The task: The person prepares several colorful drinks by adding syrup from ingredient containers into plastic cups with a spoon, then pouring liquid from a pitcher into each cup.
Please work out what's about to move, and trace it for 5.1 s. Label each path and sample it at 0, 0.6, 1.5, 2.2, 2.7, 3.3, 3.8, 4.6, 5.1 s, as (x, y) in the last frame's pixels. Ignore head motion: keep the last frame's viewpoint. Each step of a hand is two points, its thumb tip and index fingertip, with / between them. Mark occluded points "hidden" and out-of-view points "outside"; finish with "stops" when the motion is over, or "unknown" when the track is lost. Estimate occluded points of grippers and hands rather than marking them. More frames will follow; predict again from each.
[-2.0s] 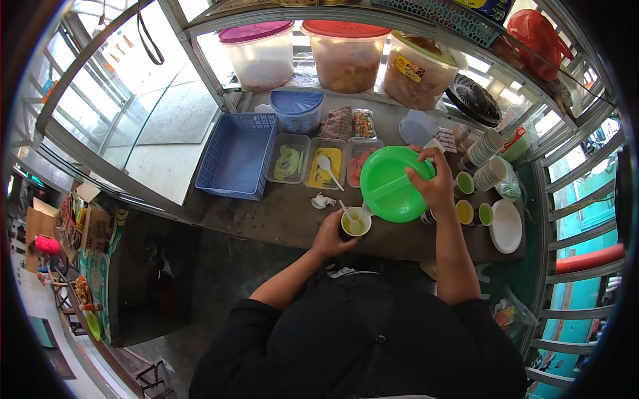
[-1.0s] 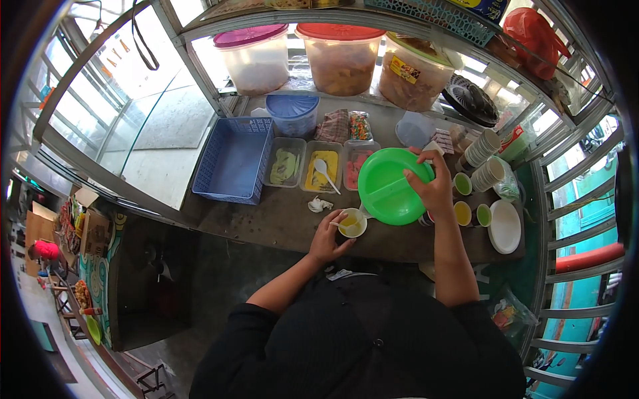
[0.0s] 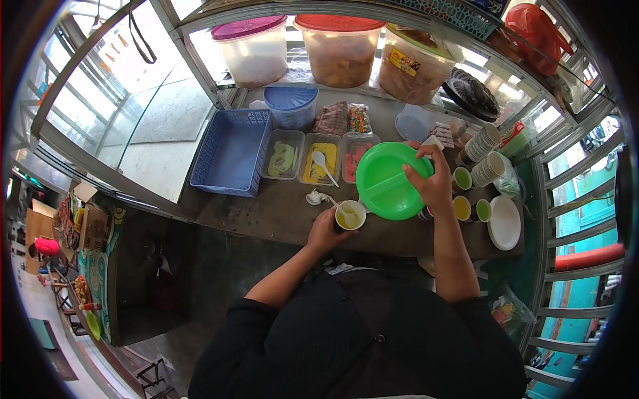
clear pitcher with green lid: (392, 181) (408, 173) (436, 147) stops
paper cup of yellow drink: (349, 215) (351, 215) (349, 214) (284, 228) (275, 240) (292, 225) (299, 237) (350, 221) (335, 211)
white plastic stirring spoon: (339, 208) (341, 208) (338, 211) (272, 228) (263, 242) (279, 227) (286, 238) (350, 217) (340, 207)
crumpled white tissue: (316, 198) (316, 198) (316, 198) (311, 198) (339, 227) (331, 239) (317, 223) (325, 216) (325, 216)
left hand: (355, 231)/(343, 203) (355, 233)/(344, 202) (353, 228)/(340, 204) (298, 237)/(274, 220) (289, 248)/(264, 231) (308, 236)/(283, 216) (315, 248)/(290, 226) (359, 240)/(358, 221) (341, 224)/(326, 197)
right hand: (406, 167)/(418, 157) (426, 156)/(436, 147) (466, 117)/(467, 116) (323, 210)/(317, 206) (347, 230)/(342, 227) (340, 243)/(337, 243) (325, 232)/(318, 231) (349, 232)/(344, 216) (339, 205)/(339, 202)

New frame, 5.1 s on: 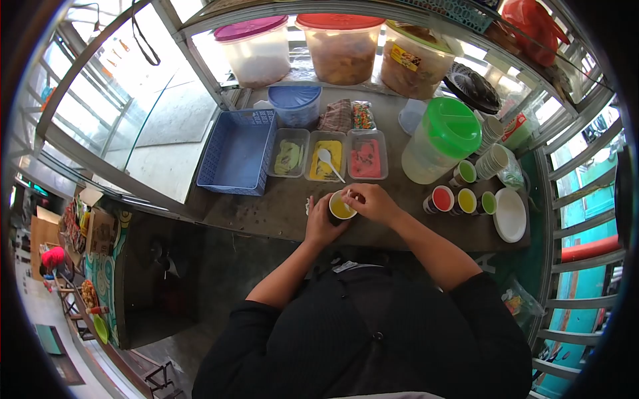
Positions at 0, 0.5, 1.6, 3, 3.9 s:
paper cup of yellow drink: (342, 206) (321, 200) (321, 199) (323, 198) (323, 211)
white plastic stirring spoon: (347, 201) (311, 200) (312, 202) (313, 201) (312, 209)
white plastic serving spoon: (329, 164) (330, 163) (341, 161) (344, 188) (327, 165)
left hand: (348, 219)/(333, 193) (328, 214)/(310, 193) (330, 213)/(308, 191) (332, 213)/(311, 189) (331, 220)/(318, 194)
right hand: (346, 199)/(346, 197) (339, 180)/(343, 173) (359, 167)/(359, 169) (372, 197)/(371, 193) (317, 216)/(308, 205)

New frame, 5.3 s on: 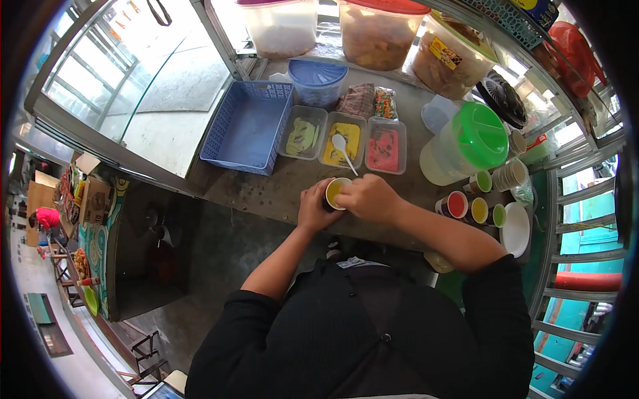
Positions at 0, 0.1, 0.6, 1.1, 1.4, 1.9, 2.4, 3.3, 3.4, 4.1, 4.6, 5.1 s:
paper cup of yellow drink: (336, 195) (338, 196) (336, 196) (359, 199) (385, 203) (393, 204) (398, 206) (396, 205) (394, 206) (379, 201) (378, 185) (357, 176)
white plastic stirring spoon: (340, 193) (340, 192) (340, 191) (362, 193) (398, 198) (411, 205) (415, 203) (415, 204) (411, 205) (403, 198) (397, 193) (393, 176)
left hand: (342, 209)/(332, 179) (341, 209)/(331, 179) (341, 209)/(330, 180) (358, 213)/(350, 182) (391, 214)/(378, 189) (401, 210)/(386, 191) (399, 213)/(390, 193) (399, 216)/(390, 192) (398, 219)/(387, 193) (372, 213)/(379, 185) (367, 193)/(375, 162) (361, 193)/(351, 149)
right hand: (347, 206)/(344, 203) (343, 190)/(342, 186) (346, 192)/(343, 187) (370, 188)/(366, 185) (403, 189)/(400, 186) (419, 201)/(416, 198) (422, 200)/(418, 197) (425, 203)/(422, 200) (420, 206)/(416, 204) (416, 202)/(412, 199) (412, 195)/(402, 193) (425, 197)/(421, 189)

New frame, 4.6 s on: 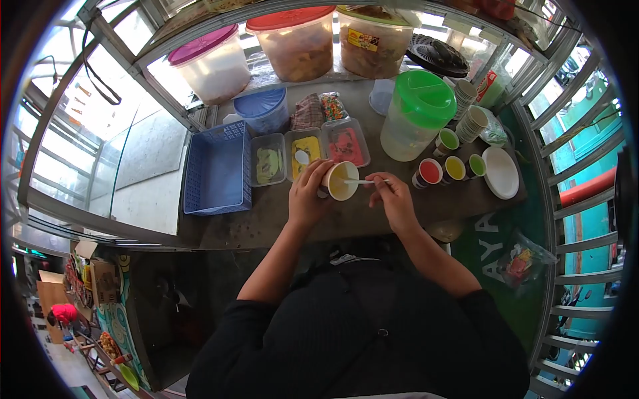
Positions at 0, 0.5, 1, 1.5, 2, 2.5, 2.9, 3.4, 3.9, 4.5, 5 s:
paper cup of yellow drink: (340, 181) (316, 180) (330, 174) (326, 166) (325, 175) (317, 161) (314, 158) (327, 162) (322, 157) (333, 174) (345, 185)
white plastic stirring spoon: (360, 182) (340, 165) (350, 173) (355, 155) (334, 167) (339, 163) (334, 147) (346, 165) (349, 153) (344, 170) (359, 181)
left hand: (335, 191)/(329, 162) (327, 193)/(302, 158) (330, 185)/(321, 152) (342, 189)/(321, 152) (333, 187)/(319, 150) (324, 174)/(308, 140) (328, 177)/(310, 137) (330, 177)/(321, 141) (334, 174)/(314, 138) (334, 190)/(327, 150) (350, 200)/(343, 164)
right hand: (374, 177)/(366, 179) (375, 173)/(369, 166) (368, 166)/(358, 168) (397, 147)/(384, 148) (358, 174)/(350, 172) (364, 155)/(351, 157) (372, 156)/(363, 151) (361, 165)/(355, 164) (395, 152)/(380, 152) (362, 179)/(356, 175) (384, 178)/(373, 179)

